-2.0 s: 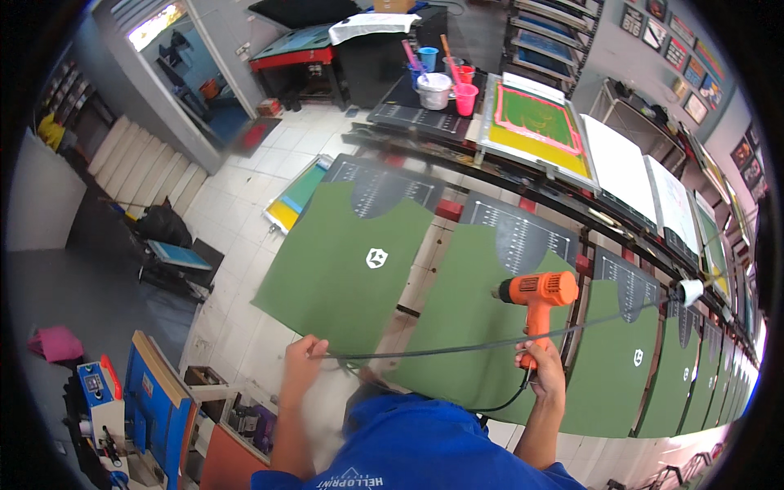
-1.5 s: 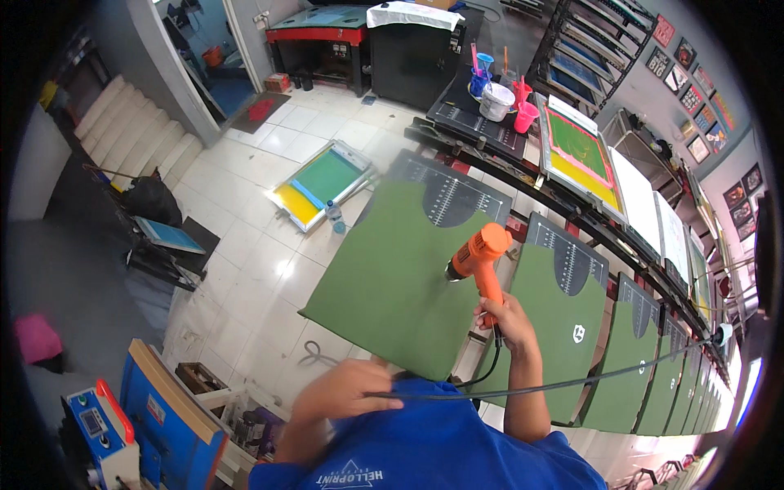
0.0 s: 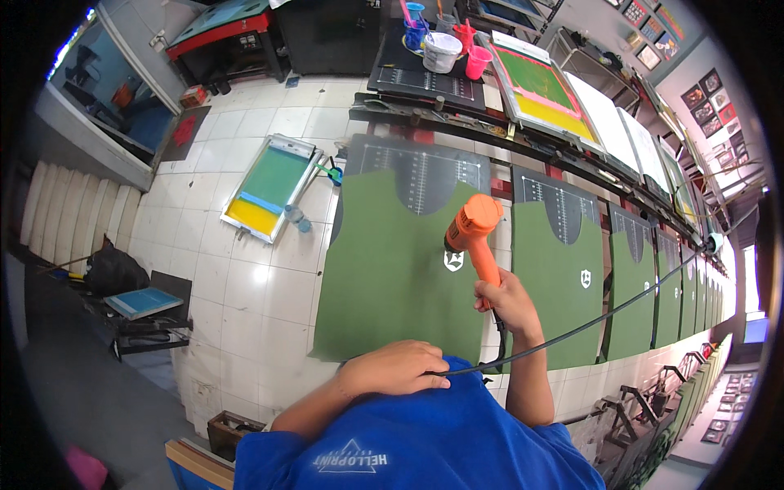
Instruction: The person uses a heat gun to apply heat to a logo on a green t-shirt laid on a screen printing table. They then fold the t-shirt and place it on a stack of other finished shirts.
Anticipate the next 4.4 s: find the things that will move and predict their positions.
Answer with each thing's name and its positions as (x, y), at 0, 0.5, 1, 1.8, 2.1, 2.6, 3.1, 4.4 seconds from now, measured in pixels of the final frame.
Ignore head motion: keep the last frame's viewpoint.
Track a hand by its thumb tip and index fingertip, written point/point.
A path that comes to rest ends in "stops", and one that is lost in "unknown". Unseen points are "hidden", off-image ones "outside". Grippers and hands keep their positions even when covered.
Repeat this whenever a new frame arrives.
orange heat gun: (477, 233) (475, 243) (479, 250) (486, 256) (491, 254) (494, 249) (493, 241) (484, 233)
right hand: (478, 283)/(477, 278) (478, 297)/(477, 291) (480, 304)/(480, 296) (486, 311)/(485, 300) (489, 310)/(487, 299) (493, 301)/(491, 293) (492, 294)/(490, 289) (486, 285)/(485, 280)

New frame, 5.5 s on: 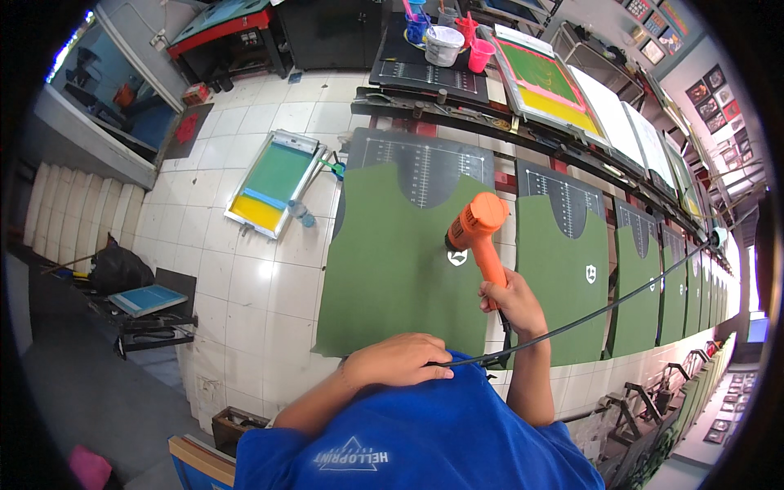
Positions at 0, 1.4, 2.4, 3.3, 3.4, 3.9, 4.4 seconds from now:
orange heat gun: (480, 230) (495, 246) (478, 227) (480, 259) (481, 258) (479, 235) (587, 339)
left hand: (451, 376)/(437, 371) (450, 377)/(437, 371) (451, 371)/(439, 365) (411, 349)/(405, 352) (411, 349)/(404, 352) (432, 389)/(420, 394) (540, 419)/(528, 424)
right hand: (482, 285)/(480, 277) (496, 299)/(494, 288) (481, 281)/(478, 273) (473, 305)/(473, 303) (472, 305)/(473, 303) (477, 271)/(463, 267) (574, 367)/(565, 356)

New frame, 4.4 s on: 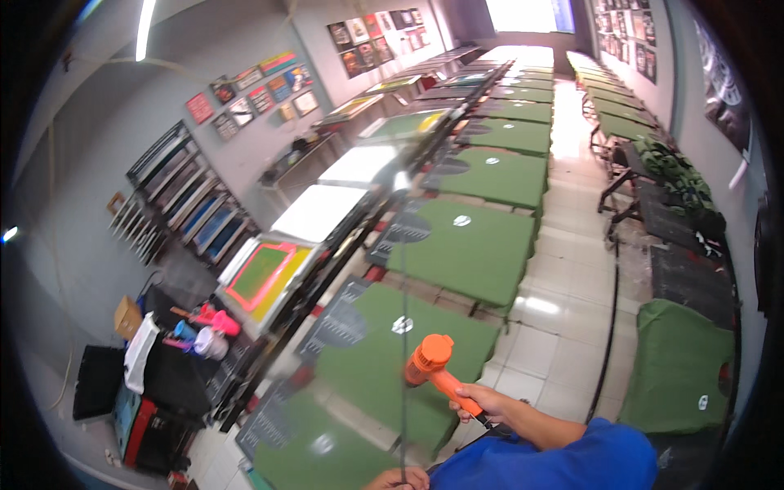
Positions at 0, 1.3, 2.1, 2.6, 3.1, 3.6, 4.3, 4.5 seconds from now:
orange heat gun: (436, 369) (627, 181) (567, 123) (521, 115) (459, 133) (443, 162) stops
left hand: (411, 488)/outside (589, 218)/(591, 222) (548, 165)/(545, 171) (524, 162)/(524, 161) (508, 201)/(505, 205) (517, 223)/(515, 230) (506, 204)/(502, 212) (499, 188)/(496, 191)
right hand: (455, 393)/(445, 394) (637, 207)/(627, 216) (583, 143)/(573, 141) (541, 133)/(528, 130) (476, 144)/(462, 136) (459, 166)/(445, 163) (479, 154)/(468, 146) (534, 152)/(528, 153)

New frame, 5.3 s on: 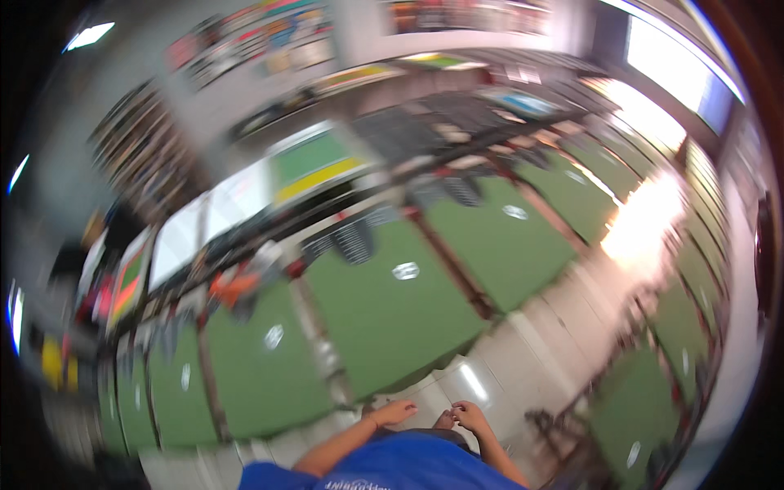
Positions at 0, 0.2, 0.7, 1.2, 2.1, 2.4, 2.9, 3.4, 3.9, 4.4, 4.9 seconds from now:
green t-shirt with white logo: (109, 410) (109, 410) (109, 410) (109, 410) (109, 410) (109, 410) (109, 410) (113, 421) (114, 421) (99, 402) (144, 445)
left hand: (414, 410)/(415, 411) (348, 428)/(346, 430) (328, 484)/(332, 483) outside (152, 487)/(153, 487) (123, 443)/(118, 440) (122, 413)/(116, 406) (118, 418)/(112, 409) (113, 450)/(119, 451) (68, 376)/(70, 372) (132, 431)/(142, 434)
right hand: (452, 411)/(452, 408) (433, 398)/(432, 394) (322, 464)/(323, 456) (243, 484)/(246, 479) (134, 452)/(139, 444) (133, 447)/(140, 442) (132, 444)/(144, 444) (134, 449)/(145, 453) (125, 449)/(132, 456) (85, 434)/(86, 431) unknown

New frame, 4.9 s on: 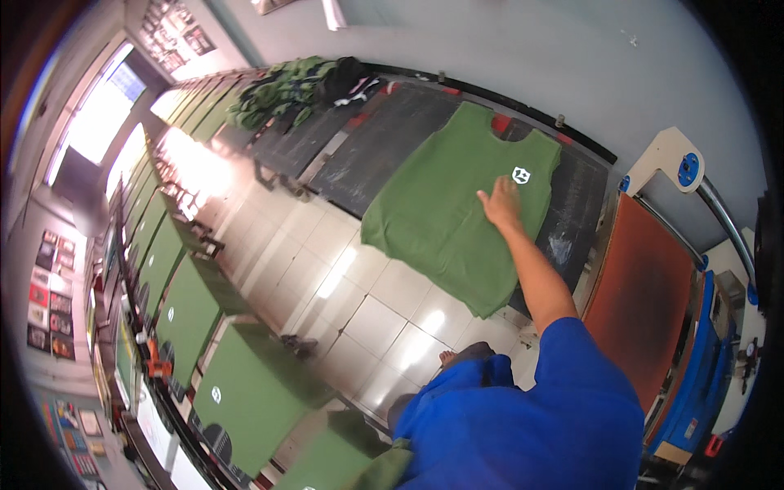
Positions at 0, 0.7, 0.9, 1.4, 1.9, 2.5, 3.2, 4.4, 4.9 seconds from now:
green t-shirt with white logo: (382, 472) (207, 236) (198, 167) (244, 101) (270, 91) (462, 119) (467, 184) (474, 204) (477, 212)
left hand: (269, 445)/(269, 430) (171, 217)/(175, 206) (145, 165)/(147, 153) (177, 65)/(191, 53) (199, 36)/(213, 28) (390, 22)/(397, 25) (382, 160)/(387, 167) (426, 148)/(425, 147) (467, 131)/(460, 126)
right hand: (475, 194)/(497, 178) (477, 191)/(498, 189) (381, 190)/(378, 193) (334, 186)/(321, 200) (406, 175)/(400, 177) (646, 107)/(641, 105) (547, 291)/(555, 290) (548, 204)/(552, 203) (553, 164)/(560, 165)

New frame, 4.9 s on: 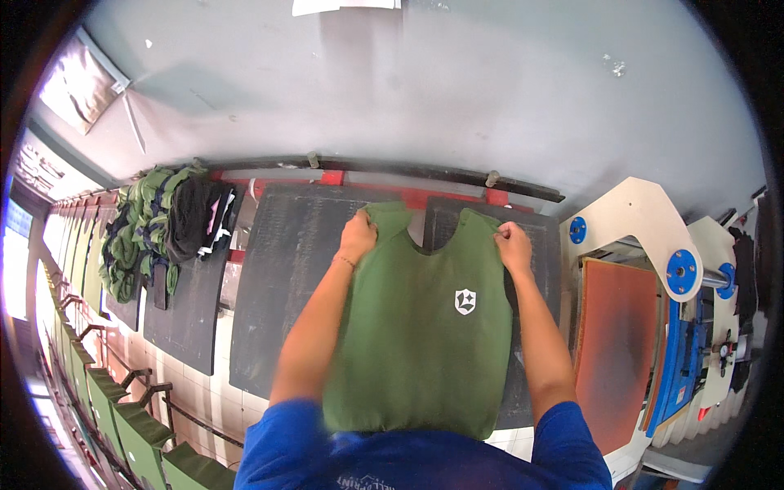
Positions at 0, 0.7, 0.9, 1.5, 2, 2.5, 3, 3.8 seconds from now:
left hand: (375, 225)/(363, 218) (413, 273)/(409, 243) (401, 223)/(388, 197) (311, 460)/(289, 461) outside outside unknown
right hand: (496, 235)/(504, 231) (458, 265)/(460, 238) (478, 230)/(490, 207) (475, 308)/(488, 282) (351, 470)/(337, 459) outside outside unknown

